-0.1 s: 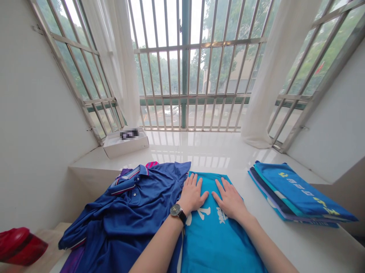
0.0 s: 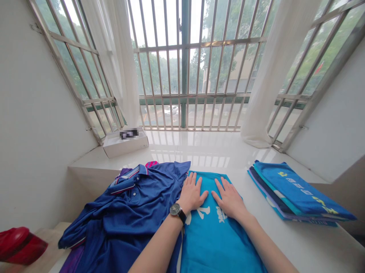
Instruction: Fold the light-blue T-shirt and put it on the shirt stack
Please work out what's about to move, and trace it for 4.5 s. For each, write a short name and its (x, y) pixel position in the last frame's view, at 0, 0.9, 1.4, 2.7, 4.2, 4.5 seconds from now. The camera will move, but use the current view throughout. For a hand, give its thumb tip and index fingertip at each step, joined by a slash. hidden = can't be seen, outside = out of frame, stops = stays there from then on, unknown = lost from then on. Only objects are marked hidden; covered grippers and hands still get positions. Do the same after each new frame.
left hand: (208, 192)/(202, 177) (202, 177)/(198, 172) (198, 172)/(198, 171) (194, 170)/(194, 173) (215, 196)/(211, 179) outside/(224, 268)
right hand: (213, 192)/(216, 180) (213, 192)/(216, 179) (213, 192)/(216, 180) (213, 192)/(216, 180) (224, 183)/(222, 176) (238, 187)/(225, 180)

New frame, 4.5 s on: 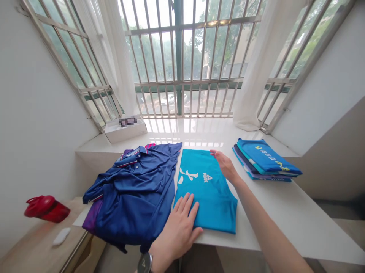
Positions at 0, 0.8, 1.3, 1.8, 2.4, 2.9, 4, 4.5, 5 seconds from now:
light-blue T-shirt: (204, 190) (204, 190) (205, 197) (205, 189) (203, 186) (205, 186) (206, 188) (205, 185) (208, 193)
left hand: (202, 230)/(202, 204) (181, 237)/(193, 224) (175, 238)/(188, 233) (178, 213)/(183, 211) (181, 192)/(177, 201) (178, 191)/(175, 200) (197, 220)/(194, 196) (200, 217)/(192, 194) (183, 160)/(178, 162)
right hand: (216, 154)/(210, 152) (231, 245)/(224, 225) (240, 247)/(232, 238) (235, 233)/(232, 223) (227, 204)/(228, 208) (225, 197)/(230, 211) (204, 214)/(203, 196) (202, 204)/(204, 189) (213, 163)/(215, 160)

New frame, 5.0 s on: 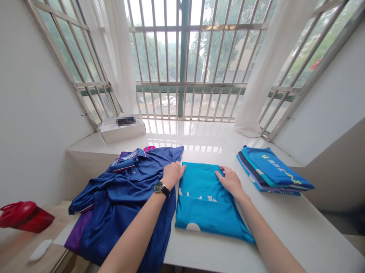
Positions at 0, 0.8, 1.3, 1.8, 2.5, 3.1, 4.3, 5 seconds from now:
left hand: (185, 166)/(179, 167) (188, 169)/(188, 165) (189, 170)/(188, 168) (186, 180)/(186, 176) (178, 187)/(185, 185) (184, 194)/(189, 193) (183, 197)/(184, 197) (190, 201)/(186, 198)
right hand: (216, 170)/(218, 167) (212, 172)/(216, 169) (212, 172)/(216, 163) (221, 179)/(219, 174) (229, 195)/(225, 194) (225, 194)/(226, 196) (223, 196)/(224, 199) (223, 200)/(222, 194)

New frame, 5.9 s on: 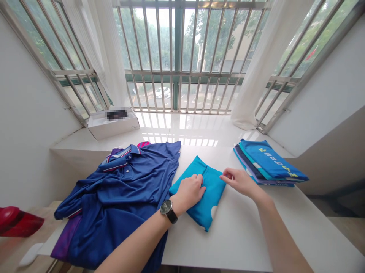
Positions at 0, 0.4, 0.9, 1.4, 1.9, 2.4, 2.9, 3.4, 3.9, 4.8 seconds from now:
light-blue T-shirt: (201, 191) (209, 200) (205, 198) (201, 182) stops
left hand: (205, 188)/(202, 184) (215, 200)/(211, 191) (205, 200)/(210, 193) (195, 186)/(202, 185) (194, 182)/(200, 183) stops
right hand: (220, 176)/(224, 180) (228, 175)/(233, 179) (228, 176)/(226, 176) (227, 183)/(225, 184) (225, 185)/(226, 187) (227, 187)/(225, 190) (223, 186)/(222, 188) (221, 189)/(224, 192) (223, 185)/(227, 184) (219, 181)/(230, 187)

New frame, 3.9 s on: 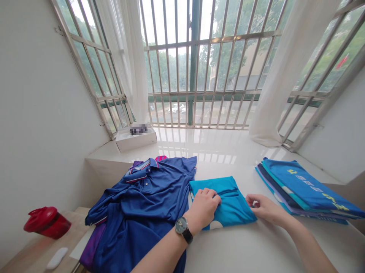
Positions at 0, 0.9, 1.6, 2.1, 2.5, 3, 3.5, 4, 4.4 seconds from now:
left hand: (212, 205)/(220, 205) (213, 203)/(220, 204) (213, 204)/(220, 204) (214, 205)/(220, 205) (230, 220)/(220, 205) (220, 207)/(215, 203) (243, 237)/(238, 217) (246, 241)/(242, 213) (201, 189)/(203, 187)
right hand: (247, 210)/(251, 210) (242, 205)/(256, 213) (246, 202)/(251, 204) (242, 205)/(244, 207) (240, 203)/(246, 206) (248, 202)/(250, 207) (244, 204)/(238, 200) (243, 201)/(241, 203) (244, 206)/(240, 207)

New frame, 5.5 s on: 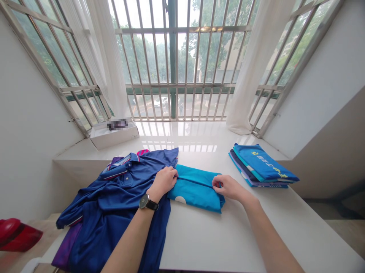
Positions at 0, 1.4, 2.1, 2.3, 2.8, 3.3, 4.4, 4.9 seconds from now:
light-blue T-shirt: (197, 187) (195, 186) (201, 211) (202, 211) (202, 224) (198, 221) stops
left hand: (175, 176)/(177, 178) (193, 191)/(192, 176) outside/(216, 236) outside/(214, 241) (214, 261)/(213, 229) outside/(207, 232) (216, 248)/(216, 247) (215, 250)/(216, 249)
right hand: (217, 188)/(214, 190) (198, 188)/(206, 175) (213, 230)/(217, 214) (219, 243)/(219, 221) (215, 213)/(209, 208) (200, 200)/(199, 184) outside/(221, 267) (222, 263)/(218, 259)

